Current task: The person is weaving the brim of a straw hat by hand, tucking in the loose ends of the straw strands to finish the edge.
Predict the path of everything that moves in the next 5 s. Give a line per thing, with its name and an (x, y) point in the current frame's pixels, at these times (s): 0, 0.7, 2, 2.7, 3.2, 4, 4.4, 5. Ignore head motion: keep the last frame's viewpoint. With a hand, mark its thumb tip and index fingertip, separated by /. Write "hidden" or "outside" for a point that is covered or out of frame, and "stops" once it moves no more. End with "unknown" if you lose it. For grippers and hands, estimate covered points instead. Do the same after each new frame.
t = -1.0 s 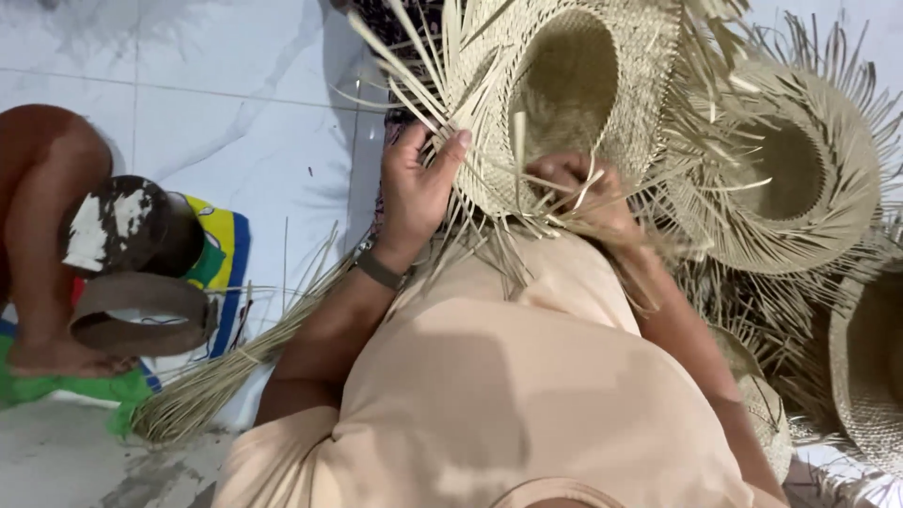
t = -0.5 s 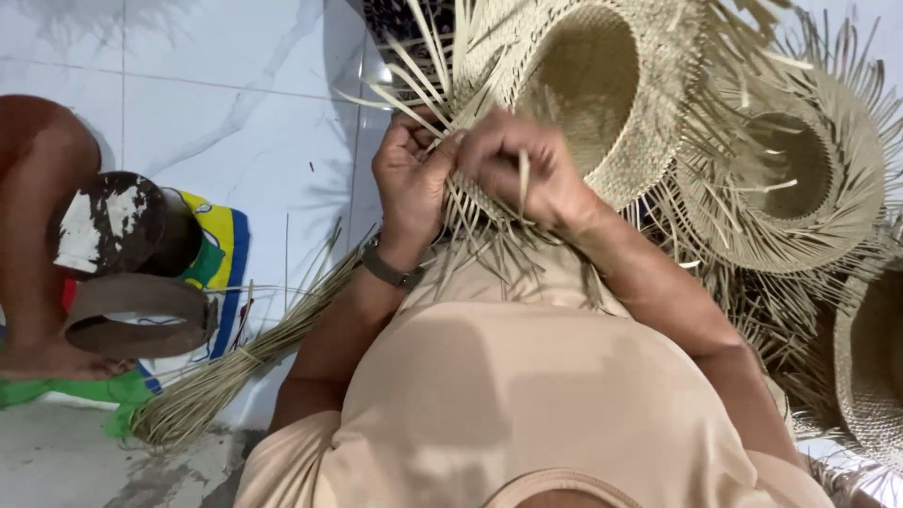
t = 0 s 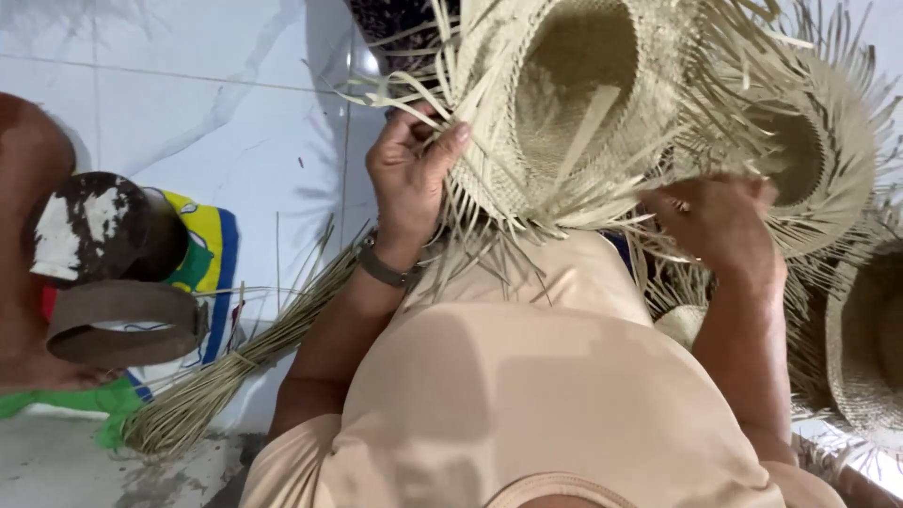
woven straw hat with loose ends: (573, 87) (572, 95) (579, 86) (567, 78) (581, 77) (587, 76) stops
left hand: (468, 137)/(444, 107) (454, 140)/(434, 128) (437, 112)/(419, 120) (419, 149)/(419, 150) (430, 147)/(436, 133) (427, 145)/(436, 129) (441, 144)/(444, 138) (439, 141)/(442, 135)
right hand: (652, 207)/(663, 215) (510, 203)/(476, 194) (422, 199)/(406, 188) (473, 136)/(454, 130) (442, 161)/(452, 166) (460, 124)/(467, 124) (457, 131)/(460, 131) (462, 116)/(471, 116)

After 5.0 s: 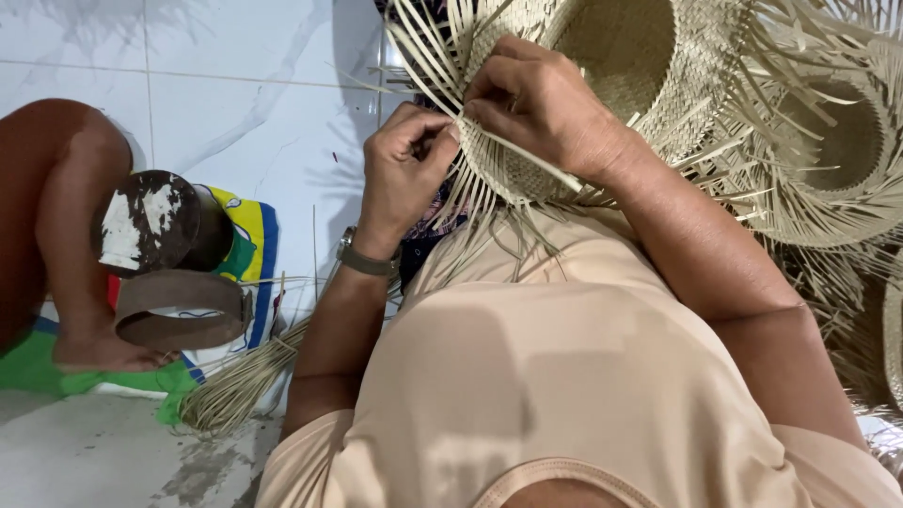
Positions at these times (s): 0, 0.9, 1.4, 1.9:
right hand: (477, 109)/(486, 108) (454, 121)/(451, 107) (471, 153)/(466, 141) (470, 130)/(468, 135)

